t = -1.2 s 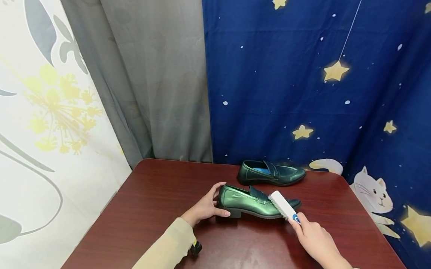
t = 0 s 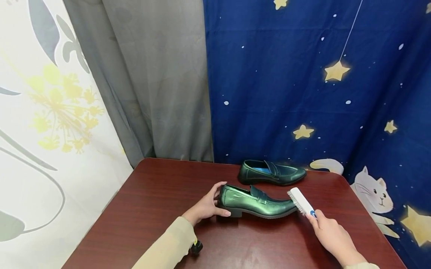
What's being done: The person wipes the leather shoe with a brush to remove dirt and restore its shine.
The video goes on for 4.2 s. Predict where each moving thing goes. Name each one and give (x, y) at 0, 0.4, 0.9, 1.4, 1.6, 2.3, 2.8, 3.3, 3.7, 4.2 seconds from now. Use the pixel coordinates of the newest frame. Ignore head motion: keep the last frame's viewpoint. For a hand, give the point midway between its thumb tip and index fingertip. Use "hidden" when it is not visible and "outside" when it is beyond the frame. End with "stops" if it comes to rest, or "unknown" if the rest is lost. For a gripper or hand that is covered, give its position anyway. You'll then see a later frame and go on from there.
white shoe brush with blue handle: (304, 204) (306, 203) (302, 205) (298, 207) (296, 207) (283, 209) (276, 208) (264, 204) (254, 202) (243, 200)
right hand: (308, 218) (309, 216) (305, 220) (300, 222) (299, 224) (286, 225) (278, 223) (267, 220) (257, 215) (247, 213)

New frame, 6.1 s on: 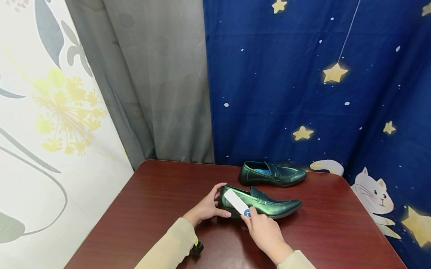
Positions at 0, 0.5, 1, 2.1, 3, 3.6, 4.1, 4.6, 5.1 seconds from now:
white shoe brush with blue handle: (238, 204) (246, 207) (256, 210) (276, 211) (289, 209) (294, 208) (299, 206) (300, 206) (296, 208)
right hand: (243, 217) (251, 221) (260, 223) (281, 226) (293, 225) (299, 223) (303, 221) (303, 221) (299, 223)

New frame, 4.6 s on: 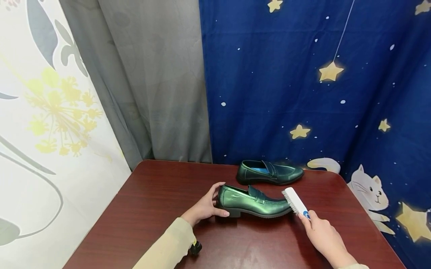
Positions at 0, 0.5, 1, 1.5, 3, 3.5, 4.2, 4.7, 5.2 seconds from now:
white shoe brush with blue handle: (297, 204) (293, 206) (288, 207) (278, 207) (246, 201) (235, 202) (227, 200) (230, 201) (235, 203)
right hand: (300, 219) (296, 221) (291, 223) (280, 223) (249, 214) (239, 215) (232, 213) (235, 214) (240, 217)

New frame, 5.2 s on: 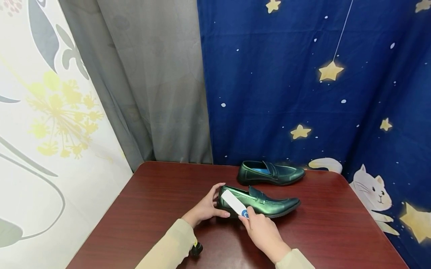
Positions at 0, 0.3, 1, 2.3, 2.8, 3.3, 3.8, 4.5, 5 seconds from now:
dark green leather loafer: (257, 204) (256, 204) (257, 204) (251, 205) (254, 205) (256, 205) (256, 208) (258, 212) (257, 213)
white shoe brush with blue handle: (235, 204) (239, 206) (247, 208) (265, 213) (272, 215) (282, 216) (291, 218) (300, 220) (305, 218)
left hand: (223, 199) (222, 199) (222, 199) (222, 200) (222, 200) (222, 200) (223, 204) (224, 209) (224, 211)
right hand: (240, 218) (244, 220) (251, 222) (269, 228) (276, 230) (285, 232) (294, 235) (304, 236) (308, 233)

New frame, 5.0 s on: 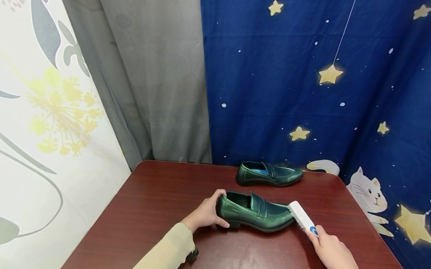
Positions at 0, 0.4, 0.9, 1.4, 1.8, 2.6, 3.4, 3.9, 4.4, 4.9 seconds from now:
white shoe brush with blue handle: (304, 219) (305, 218) (304, 217) (301, 215) (295, 215) (289, 214) (279, 213) (275, 212) (270, 210) (264, 208)
right hand: (306, 234) (308, 233) (307, 232) (303, 231) (297, 231) (291, 232) (281, 233) (277, 231) (272, 229) (266, 226)

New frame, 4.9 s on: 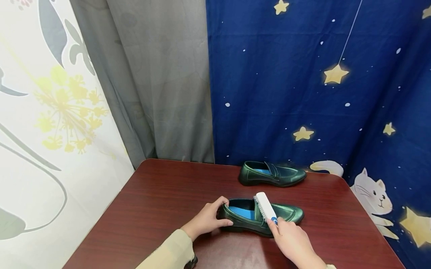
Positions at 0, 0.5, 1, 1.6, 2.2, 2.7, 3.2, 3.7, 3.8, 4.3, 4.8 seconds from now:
white shoe brush with blue handle: (267, 208) (268, 209) (273, 211) (277, 213) (282, 215) (288, 216) (295, 216) (297, 216) (295, 216) (290, 216) (283, 216)
right hand: (269, 227) (271, 228) (276, 230) (279, 231) (283, 231) (290, 235) (296, 234) (298, 233) (297, 233) (292, 235) (285, 236)

